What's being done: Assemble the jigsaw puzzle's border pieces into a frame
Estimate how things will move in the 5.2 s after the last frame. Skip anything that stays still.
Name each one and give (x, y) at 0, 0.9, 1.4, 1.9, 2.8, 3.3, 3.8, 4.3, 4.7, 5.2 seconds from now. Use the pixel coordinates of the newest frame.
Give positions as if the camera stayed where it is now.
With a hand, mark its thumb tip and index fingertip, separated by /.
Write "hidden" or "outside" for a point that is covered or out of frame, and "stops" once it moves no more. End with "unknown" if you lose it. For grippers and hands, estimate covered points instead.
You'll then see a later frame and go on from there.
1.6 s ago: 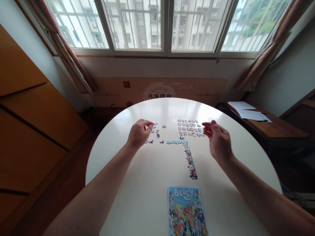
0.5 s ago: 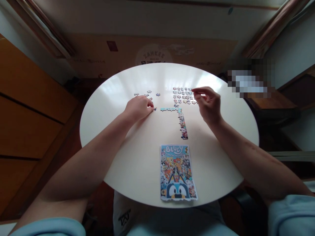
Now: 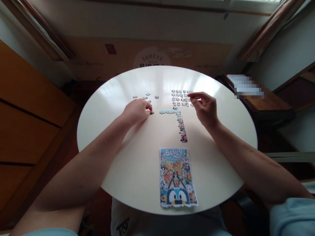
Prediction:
small blue and orange jigsaw piece: (152, 113) (150, 113) (150, 113) (152, 115) (153, 114) (153, 112) (148, 108) (148, 113) stops
left hand: (149, 112)/(152, 113) (147, 113)/(150, 114) (147, 113)/(150, 115) (150, 115)/(151, 114) (151, 116)/(151, 115) (150, 114)/(152, 112) (146, 108)/(147, 109) (140, 104)/(142, 105) (132, 97)/(133, 98) (145, 105)/(145, 107)
right hand: (191, 99)/(187, 98) (189, 101)/(185, 100) (188, 101)/(184, 100) (188, 102)/(184, 101) (183, 111)/(177, 111) (181, 112)/(176, 113) (180, 113)/(175, 114) (180, 112)/(174, 113) (182, 109)/(177, 109) (182, 108)/(178, 109)

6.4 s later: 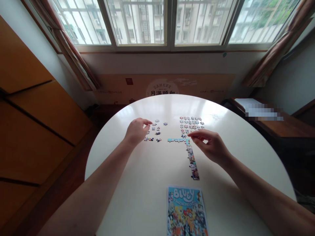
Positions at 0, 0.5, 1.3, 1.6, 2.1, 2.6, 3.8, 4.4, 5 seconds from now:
multicolored jigsaw edge piece: (149, 139) (149, 139) (149, 139) (149, 139) (149, 139) (149, 139) (153, 139) (155, 138) (190, 168)
left hand: (148, 126)/(152, 124) (146, 126)/(150, 125) (143, 129)/(148, 129) (141, 133)/(145, 133) (141, 135)/(144, 136) (147, 134)/(149, 135) (151, 140)/(154, 139) (154, 139)/(154, 137) (189, 168)/(190, 166)
right hand: (193, 138)/(188, 138) (193, 138)/(189, 137) (193, 137)/(189, 136) (193, 138)/(189, 137) (194, 138)/(190, 137) (195, 135)/(191, 134) (196, 135)/(191, 134) (198, 134)/(194, 133) (206, 159)/(200, 160)

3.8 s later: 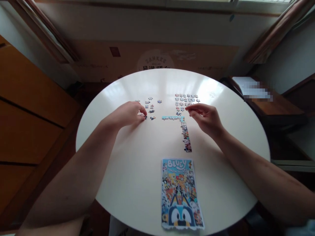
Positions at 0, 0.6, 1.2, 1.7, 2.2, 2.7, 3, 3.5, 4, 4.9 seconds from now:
multicolored jigsaw edge piece: (145, 117) (146, 116) (182, 142) (183, 145) (185, 148) stops
left hand: (143, 118)/(146, 117) (146, 117)/(146, 115) (181, 143)/(182, 140) (180, 144)/(184, 144) (180, 146)/(186, 148) (183, 150)/(183, 148) (181, 148)/(180, 151) (180, 147)/(177, 152) (180, 148)/(177, 152) (177, 147)/(181, 154)
right hand: (190, 111)/(185, 110) (192, 110)/(187, 109) (197, 133)/(192, 134) (192, 151)/(189, 152) (191, 152)/(188, 152) (191, 152)/(188, 152) (192, 152)/(188, 152) (192, 151)/(188, 153) (190, 154)/(185, 153) (193, 151)/(189, 153)

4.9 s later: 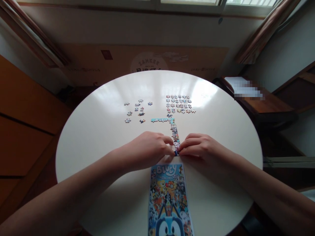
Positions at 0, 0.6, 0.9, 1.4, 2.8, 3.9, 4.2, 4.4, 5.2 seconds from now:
left hand: (167, 153)/(172, 160) (164, 149)/(163, 151) (165, 152)/(163, 153) (165, 150)/(162, 151) (94, 87)/(93, 78) (133, 112)/(134, 112) (137, 115)/(137, 114) stops
right hand: (184, 157)/(179, 159) (185, 150)/(182, 152) (184, 151)/(181, 153) (184, 151)/(182, 152) (196, 104)/(184, 122) (193, 106)/(185, 121) stops

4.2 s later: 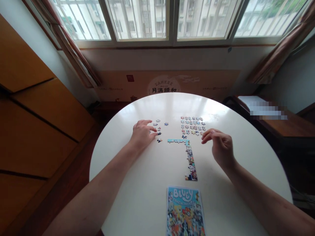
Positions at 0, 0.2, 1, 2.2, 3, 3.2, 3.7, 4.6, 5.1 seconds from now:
dark navy jigsaw piece: (159, 134) (159, 134) (159, 134) (161, 134) (185, 165) (184, 167) (183, 170) (185, 174) (184, 174)
left hand: (156, 132)/(156, 131) (156, 133)/(157, 132) (156, 133)/(157, 133) (159, 132)/(159, 132) (183, 166)/(184, 165) (182, 166)/(184, 166) (182, 170)/(182, 169) (179, 173)/(181, 173) (179, 172)/(181, 173)
right hand: (211, 132)/(203, 144) (212, 131)/(204, 143) (210, 131)/(203, 144) (211, 128)/(205, 144) (192, 157)/(193, 158) (193, 161)/(192, 163) (193, 169)/(191, 171) (192, 174)/(192, 176) (192, 174)/(191, 176)

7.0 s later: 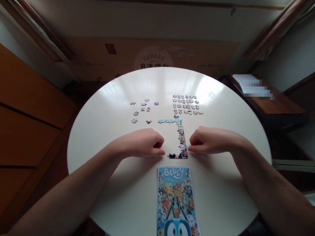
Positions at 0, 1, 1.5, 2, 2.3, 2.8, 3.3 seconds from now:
left hand: (164, 154)/(154, 154) (168, 152)/(154, 156) (167, 144)/(154, 153) (132, 110)/(134, 114) (113, 105)/(116, 101) (112, 108)/(112, 105) (129, 113)/(135, 115)
right hand: (189, 150)/(203, 153) (181, 146)/(199, 152) (184, 123)/(191, 138) (196, 115)/(197, 136) (200, 112)/(198, 132) (201, 110)/(199, 129) (200, 111)/(199, 129)

